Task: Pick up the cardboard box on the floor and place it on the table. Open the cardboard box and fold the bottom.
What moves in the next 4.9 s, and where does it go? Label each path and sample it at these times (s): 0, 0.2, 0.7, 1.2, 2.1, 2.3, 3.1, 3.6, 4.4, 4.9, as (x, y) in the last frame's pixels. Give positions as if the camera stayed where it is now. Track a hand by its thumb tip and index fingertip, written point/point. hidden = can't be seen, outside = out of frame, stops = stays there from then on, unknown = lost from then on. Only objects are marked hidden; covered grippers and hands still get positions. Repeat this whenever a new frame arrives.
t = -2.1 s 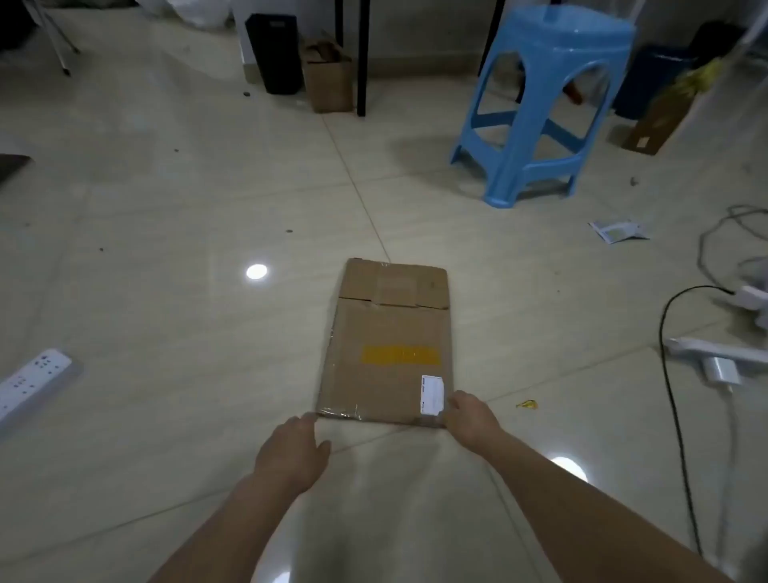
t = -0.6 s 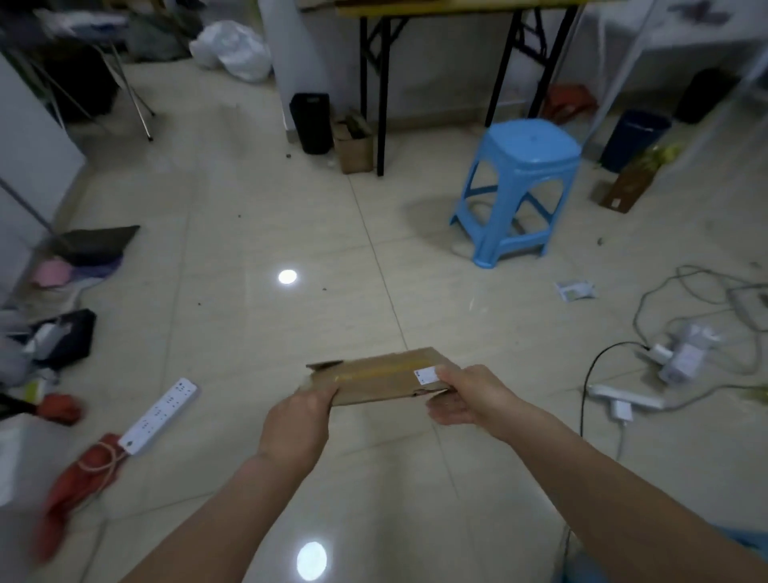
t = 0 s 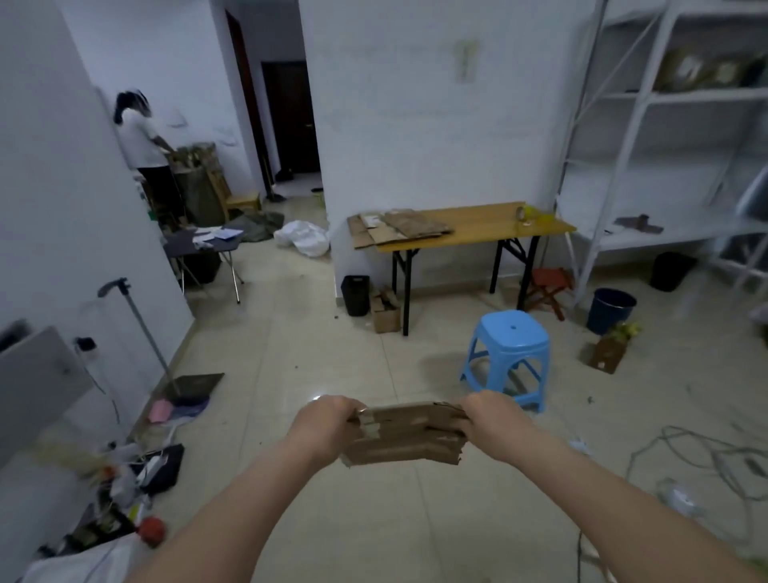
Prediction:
brown cardboard box with yellow tape strip: (406, 434) (417, 416) (430, 373) (396, 308) (402, 251) (403, 246) (413, 206) (438, 198) (459, 188) (456, 183)
left hand: (352, 429)/(363, 433) (378, 409)/(387, 362) (406, 402)/(360, 387) (354, 302)/(351, 317) (375, 245)/(375, 246) (376, 239)/(377, 239) (388, 193)/(388, 193) (418, 187)/(413, 186) (449, 180)/(457, 176) (451, 175)/(457, 172)
right hand: (458, 416)/(461, 424) (480, 401)/(477, 408) (509, 366)/(491, 363) (449, 299)/(436, 297) (448, 259)/(435, 246) (447, 255)/(432, 241) (433, 200)/(434, 206) (456, 189)/(456, 190) (473, 177)/(475, 181) (467, 177)/(469, 175)

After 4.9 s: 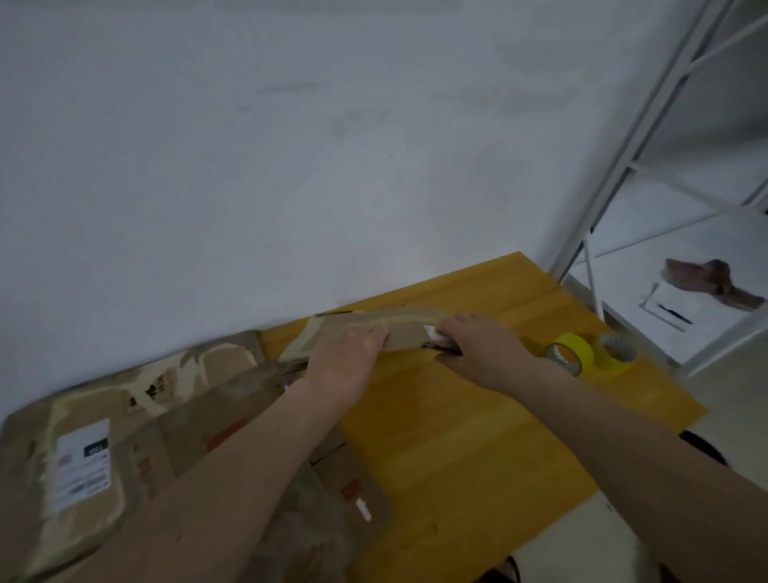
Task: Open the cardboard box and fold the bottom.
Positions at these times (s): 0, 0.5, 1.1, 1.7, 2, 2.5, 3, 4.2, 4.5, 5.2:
brown cardboard box with yellow tape strip: (384, 331) (445, 304) (433, 321) (442, 366) (479, 380) (501, 490) (553, 477) (513, 474) (516, 467) (528, 476)
left hand: (364, 342)/(385, 317) (427, 325)/(418, 305) (407, 368)/(411, 342) (419, 407)/(418, 386) (412, 439)/(399, 435) (483, 509)/(475, 484) (586, 515)/(558, 454) (446, 476)/(447, 442) (443, 480)/(449, 445) (444, 486)/(443, 451)
right hand: (433, 350)/(435, 328) (491, 303)/(470, 290) (482, 340)/(466, 315) (489, 370)/(477, 355) (541, 388)/(528, 370) (559, 551)/(538, 452) (556, 509)/(527, 446) (563, 452)/(532, 422) (570, 423)/(542, 394) (595, 410)/(607, 425)

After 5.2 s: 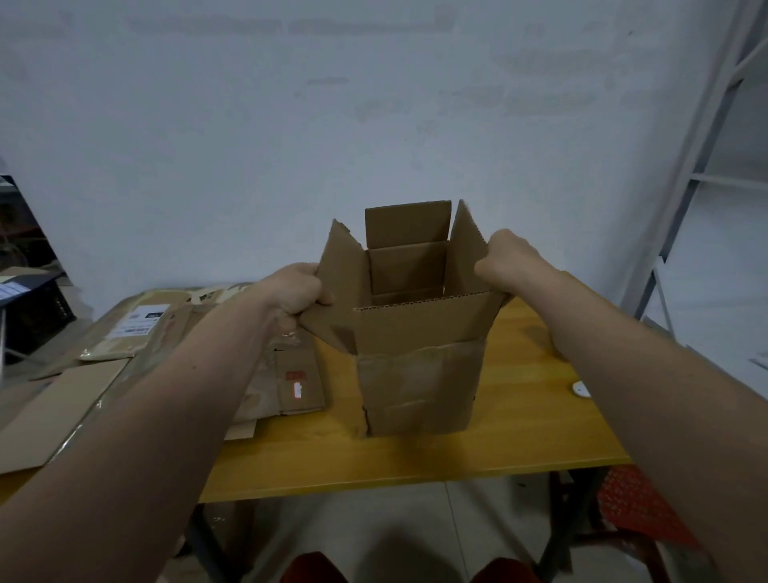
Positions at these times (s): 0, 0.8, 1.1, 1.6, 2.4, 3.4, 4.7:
brown cardboard box with yellow tape strip: (414, 325) (421, 348) (421, 350) (416, 354) (423, 353) (419, 359) (438, 359)
left hand: (327, 301)/(342, 286) (339, 312)/(327, 283) (343, 346)/(375, 340) (385, 325)/(366, 296) (410, 329)/(382, 285) (402, 325)/(375, 276) (442, 361)/(414, 313)
right hand: (492, 266)/(491, 267) (500, 282)/(479, 264) (502, 279)/(487, 270) (493, 286)/(502, 304) (441, 310)/(460, 272) (408, 301)/(413, 279) (443, 275)/(458, 288)

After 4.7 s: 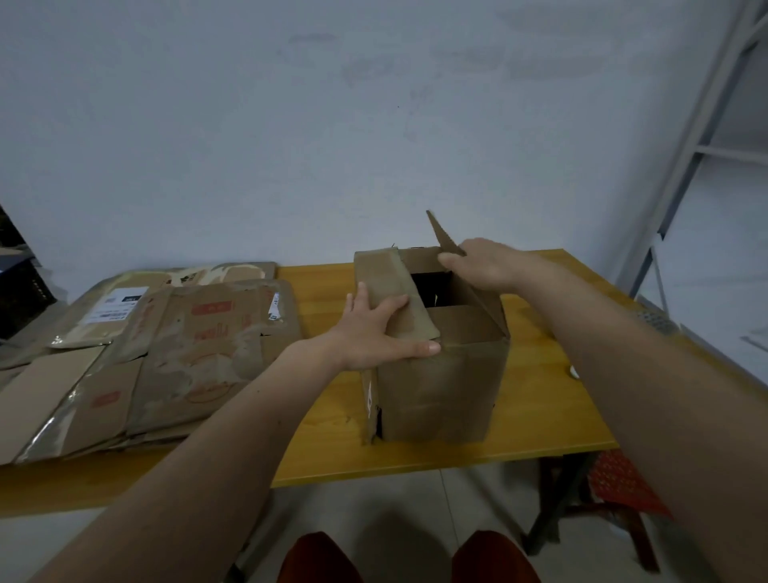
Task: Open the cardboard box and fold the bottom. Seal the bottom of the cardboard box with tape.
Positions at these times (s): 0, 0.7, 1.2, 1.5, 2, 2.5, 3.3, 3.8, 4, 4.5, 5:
brown cardboard box with yellow tape strip: (434, 345) (428, 352) (432, 352) (431, 344) (432, 350) (444, 392) (445, 398) (443, 371) (443, 368) stops
bright yellow tape roll: (579, 313) (579, 313) (579, 313) (579, 313) (579, 313) (579, 313) (579, 313) (579, 313) (582, 310) (589, 313) (594, 267)
left hand: (440, 349)/(409, 296) (464, 362)/(423, 319) (429, 317)/(403, 278) (433, 300)/(394, 270) (412, 283)/(370, 262) (407, 339)/(359, 314) (489, 400)/(479, 331) (543, 377)/(519, 313) (543, 374)/(521, 313) (540, 370)/(516, 309) (542, 343)/(502, 291)
right hand: (440, 255)/(456, 269) (444, 294)/(454, 284) (477, 296)/(497, 294) (458, 307)/(479, 290) (495, 308)/(479, 297) (491, 319)/(483, 317) (506, 321)/(515, 320) (529, 317)/(534, 313) (567, 322)/(599, 320) (576, 330)/(596, 328) (578, 287)/(583, 291)

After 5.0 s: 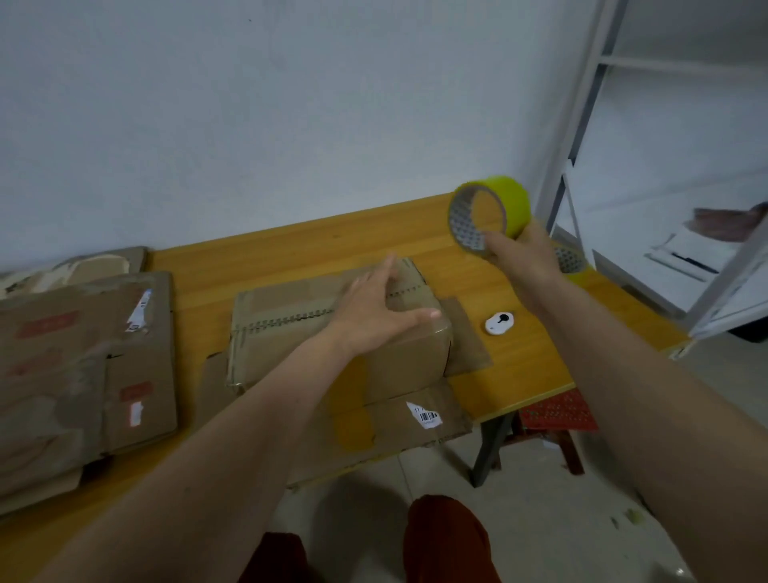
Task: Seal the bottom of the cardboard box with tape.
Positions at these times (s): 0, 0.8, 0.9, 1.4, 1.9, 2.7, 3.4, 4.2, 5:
bright yellow tape roll: (488, 214) (374, 236) (376, 243) (347, 236) (324, 266) (275, 285) (261, 292) (266, 293) (311, 288)
left hand: (441, 313)/(397, 253) (346, 278)/(350, 266) (348, 282)/(350, 267) (325, 291)/(301, 265) (286, 294)/(280, 289) (200, 317)/(204, 325) (212, 327)/(222, 350) (291, 383)/(247, 304) (321, 382)/(266, 299)
right hand: (478, 238)/(485, 242) (354, 287)/(346, 259) (351, 301)/(341, 272) (310, 284)/(333, 257) (328, 275)/(327, 275) (301, 270)/(299, 259) (288, 276)/(290, 271) (293, 281)/(292, 281) (334, 274)/(329, 271)

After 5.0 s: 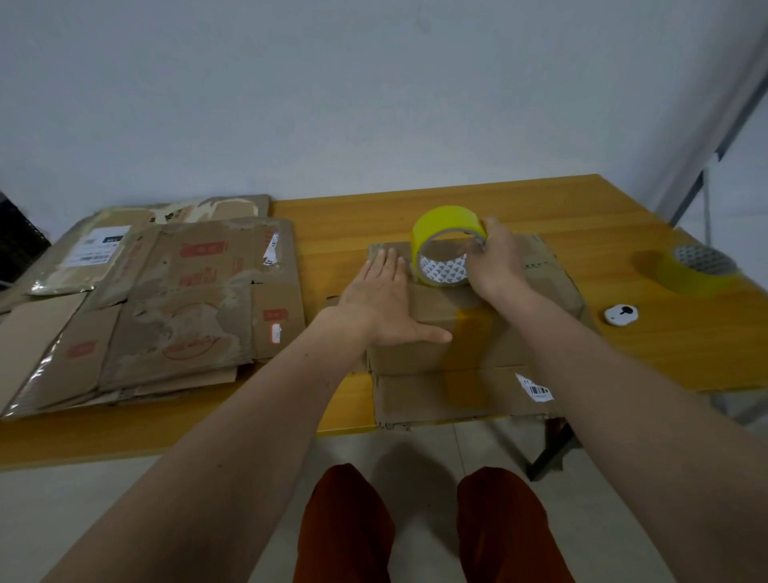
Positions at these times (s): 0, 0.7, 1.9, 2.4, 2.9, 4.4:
brown cardboard box with yellow tape strip: (472, 325) (468, 320) (443, 303) (445, 297) (449, 291) (440, 266)
bright yellow tape roll: (448, 246) (497, 242) (510, 234) (529, 232) (579, 260) (477, 346)
left hand: (450, 334)/(400, 252) (478, 333)/(427, 249) (474, 309)/(450, 235) (473, 306)/(449, 233) (476, 303)/(451, 232) (426, 297)/(465, 256)
right hand: (471, 236)/(465, 234) (518, 235)/(519, 243) (536, 238)/(544, 215) (556, 230)/(554, 226) (608, 259)/(605, 246) (472, 336)/(462, 343)

